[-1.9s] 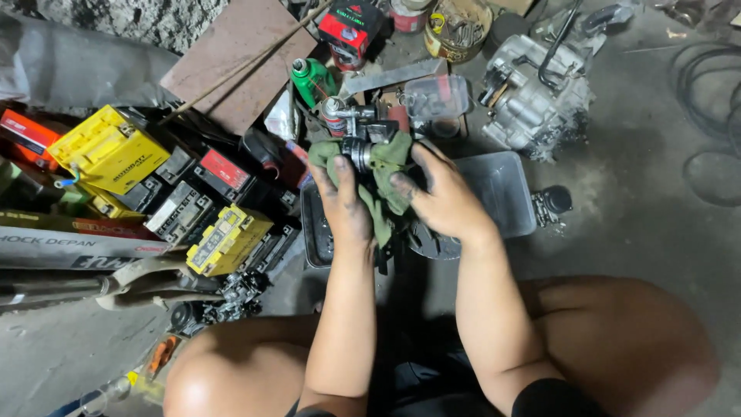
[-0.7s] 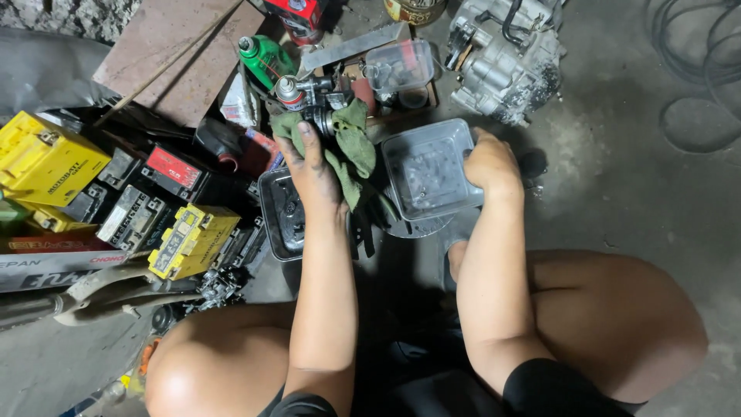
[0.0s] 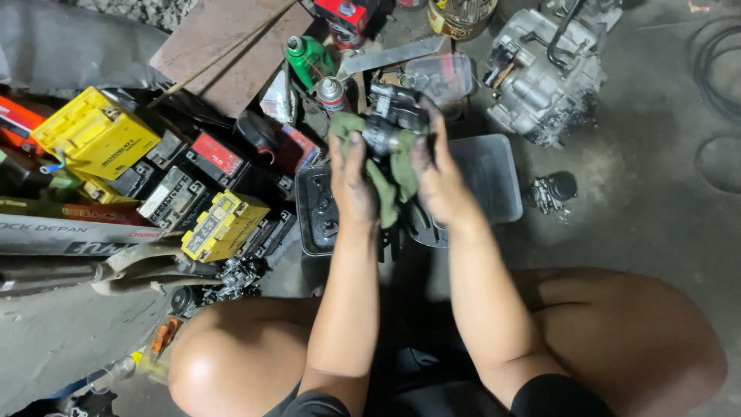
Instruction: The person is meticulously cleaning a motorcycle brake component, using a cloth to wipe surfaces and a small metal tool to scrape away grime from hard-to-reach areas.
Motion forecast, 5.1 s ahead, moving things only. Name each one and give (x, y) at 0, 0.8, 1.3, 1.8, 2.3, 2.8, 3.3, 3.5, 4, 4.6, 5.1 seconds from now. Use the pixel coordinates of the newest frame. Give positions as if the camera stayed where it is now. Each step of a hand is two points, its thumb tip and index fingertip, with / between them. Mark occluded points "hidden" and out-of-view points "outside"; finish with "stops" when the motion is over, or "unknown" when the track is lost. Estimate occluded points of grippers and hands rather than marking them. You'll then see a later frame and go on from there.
black brake caliper: (391, 120) (407, 137) (414, 129) (360, 140) (304, 136) (379, 145) (379, 141) (368, 148) (356, 165) (355, 152) (353, 159)
green cloth: (391, 168) (367, 149) (373, 157) (376, 223) (341, 139) (416, 111) (423, 110) (407, 124) (407, 128) (376, 161) (388, 150)
left hand: (358, 119)/(336, 109) (350, 159)/(342, 143) (354, 148)/(336, 148) (389, 137)/(347, 123) (283, 138)/(288, 144) (364, 154)/(359, 137) (371, 153)/(342, 133) (372, 146)/(356, 129) (335, 146)/(348, 148) (360, 153)/(361, 132) (358, 161)/(370, 145)
right hand: (413, 124)/(419, 95) (424, 137)/(433, 114) (429, 104)/(412, 93) (362, 143)/(368, 99) (332, 152)/(354, 98) (390, 125)/(402, 102) (417, 139)/(420, 133) (385, 138)/(393, 140) (403, 141)/(418, 120) (376, 176)/(377, 149) (389, 166)/(399, 138)

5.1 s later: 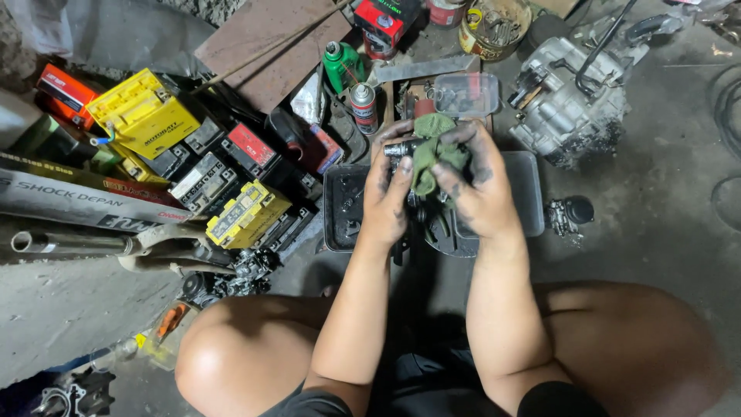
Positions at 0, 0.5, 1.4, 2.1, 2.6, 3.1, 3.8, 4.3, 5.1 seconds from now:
black brake caliper: (403, 155) (402, 164) (375, 156) (388, 172) (374, 163) (375, 163) (392, 156) (360, 151) (361, 152)
green cloth: (435, 151) (431, 133) (405, 150) (406, 146) (418, 157) (428, 159) (430, 172) (410, 156) (414, 155)
left hand: (409, 158)/(419, 144) (379, 150)/(391, 124) (364, 137)/(383, 135) (352, 136)/(393, 139) (340, 142)/(380, 115) (327, 128)/(387, 108) (326, 143)/(380, 111) (302, 145)/(341, 116) (304, 134)/(352, 117)
right hand: (436, 166)/(446, 140) (435, 147)/(428, 132) (387, 176)/(407, 146) (406, 179)/(395, 164) (429, 172)/(422, 173) (450, 179)/(436, 174) (436, 152)/(421, 135) (401, 175)/(400, 161) (405, 168)/(408, 154)

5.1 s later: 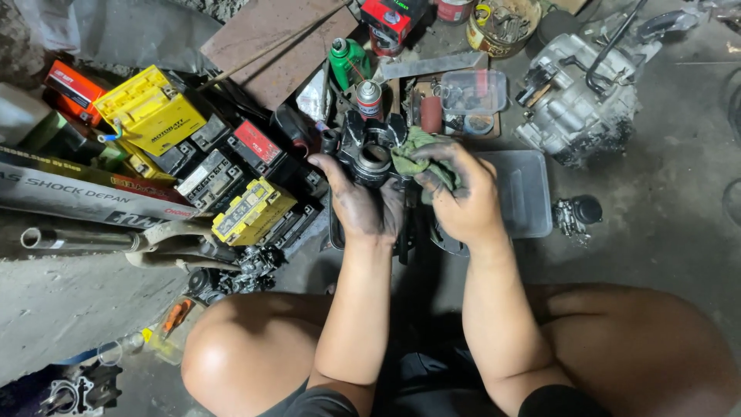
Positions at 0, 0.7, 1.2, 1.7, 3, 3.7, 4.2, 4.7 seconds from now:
black brake caliper: (368, 153) (380, 154) (400, 159) (398, 152) (388, 153) (389, 152) (382, 154) (379, 148)
green cloth: (421, 156) (422, 160) (433, 175) (432, 169) (423, 172) (418, 186) (412, 186) (407, 148)
left hand: (311, 136)/(359, 117) (329, 165)/(349, 144) (360, 161)/(387, 139) (361, 136)/(384, 122) (335, 151)/(356, 128) (355, 151)/(376, 120) (349, 144)/(368, 116) (351, 135)/(370, 117)
right hand: (413, 169)/(416, 156) (397, 180)/(407, 165) (399, 202)/(417, 180) (417, 174)/(420, 168) (402, 187)/(400, 169) (398, 191)/(398, 169) (405, 198)/(403, 171) (406, 170)/(383, 149)

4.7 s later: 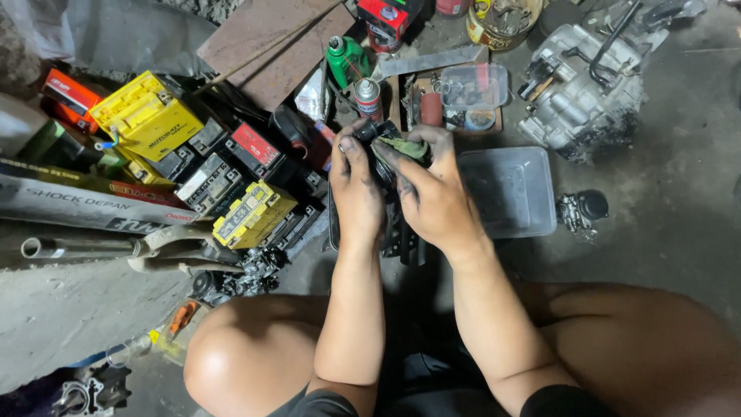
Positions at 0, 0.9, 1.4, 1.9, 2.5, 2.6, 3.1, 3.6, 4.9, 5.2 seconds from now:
black brake caliper: (375, 148) (414, 173) (419, 174) (397, 170) (402, 177) (404, 177) (377, 159) (369, 135) (374, 149) (383, 150)
green cloth: (404, 148) (442, 164) (461, 161) (442, 162) (443, 183) (443, 172) (412, 178) (403, 153) (432, 173) (431, 173)
left hand: (346, 136)/(365, 117) (384, 143)/(417, 120) (390, 144)/(415, 109) (341, 134)/(387, 114) (348, 133)/(399, 107) (361, 133)/(414, 108) (322, 120)/(354, 104) (316, 119)/(340, 91) (314, 148)/(343, 119) (330, 145)/(344, 125)
right hand: (403, 171)/(379, 149) (441, 153)/(443, 136) (469, 143)/(474, 127) (447, 150)/(445, 140) (450, 158)/(443, 151) (445, 151)/(438, 138) (408, 196)/(405, 184) (403, 178)/(397, 168) (430, 168)/(429, 157) (420, 159)/(421, 151)

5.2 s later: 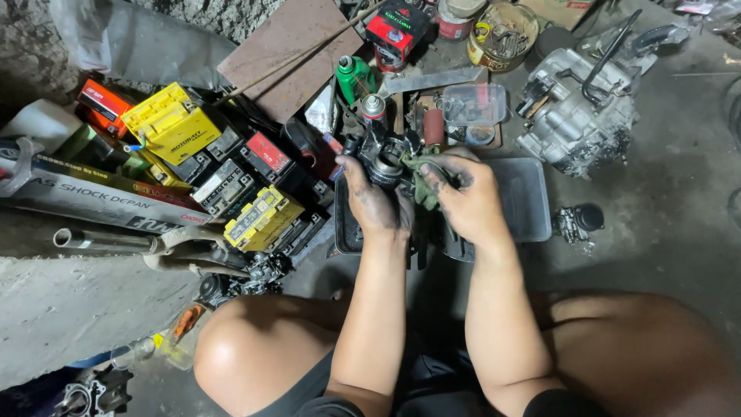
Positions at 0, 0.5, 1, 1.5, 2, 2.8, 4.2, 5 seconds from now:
black brake caliper: (384, 156) (384, 159) (385, 156) (382, 159) (397, 152) (404, 152) (414, 151) (417, 170)
green cloth: (428, 178) (419, 179) (420, 189) (408, 173) (433, 192) (464, 150) (455, 146) (449, 154)
left hand: (337, 151)/(350, 134) (330, 144)/(346, 132) (337, 144)/(338, 136) (335, 145)/(345, 125) (334, 167)/(377, 108) (399, 152)/(362, 135) (389, 133)/(397, 143) (395, 147)/(417, 144)
right hand: (419, 166)/(420, 158) (423, 176)/(413, 164) (421, 173)/(412, 165) (409, 185)/(406, 163) (406, 182)/(423, 172) (476, 146)/(473, 132) (444, 152)/(460, 139) (440, 158)/(453, 159)

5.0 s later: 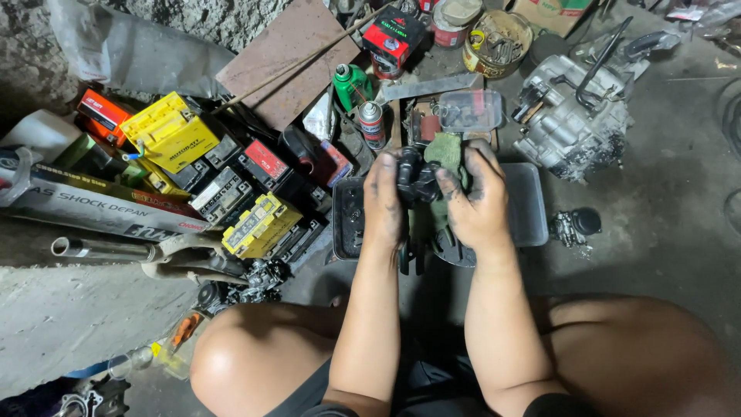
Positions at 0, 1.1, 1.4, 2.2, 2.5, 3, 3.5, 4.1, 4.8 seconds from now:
black brake caliper: (415, 176) (401, 184) (387, 183) (407, 185) (397, 175) (391, 176) (393, 156) (393, 157) (407, 171)
green cloth: (446, 160) (435, 156) (410, 169) (440, 157) (437, 160) (420, 166) (424, 172) (426, 162) (434, 160)
left hand: (392, 153)/(414, 150) (372, 136)/(383, 140) (346, 133)/(393, 134) (373, 138)/(409, 140) (358, 120)/(404, 126) (372, 133)/(405, 135) (373, 131)/(393, 135) (373, 128)/(399, 134) (405, 142)/(397, 149)
right hand: (437, 164)/(450, 165) (432, 166)/(440, 163) (404, 192)/(411, 180) (438, 161)/(440, 139) (424, 171)/(431, 160) (415, 184)/(415, 169) (413, 176)/(416, 165) (423, 158)/(425, 148) (436, 167)/(433, 163)

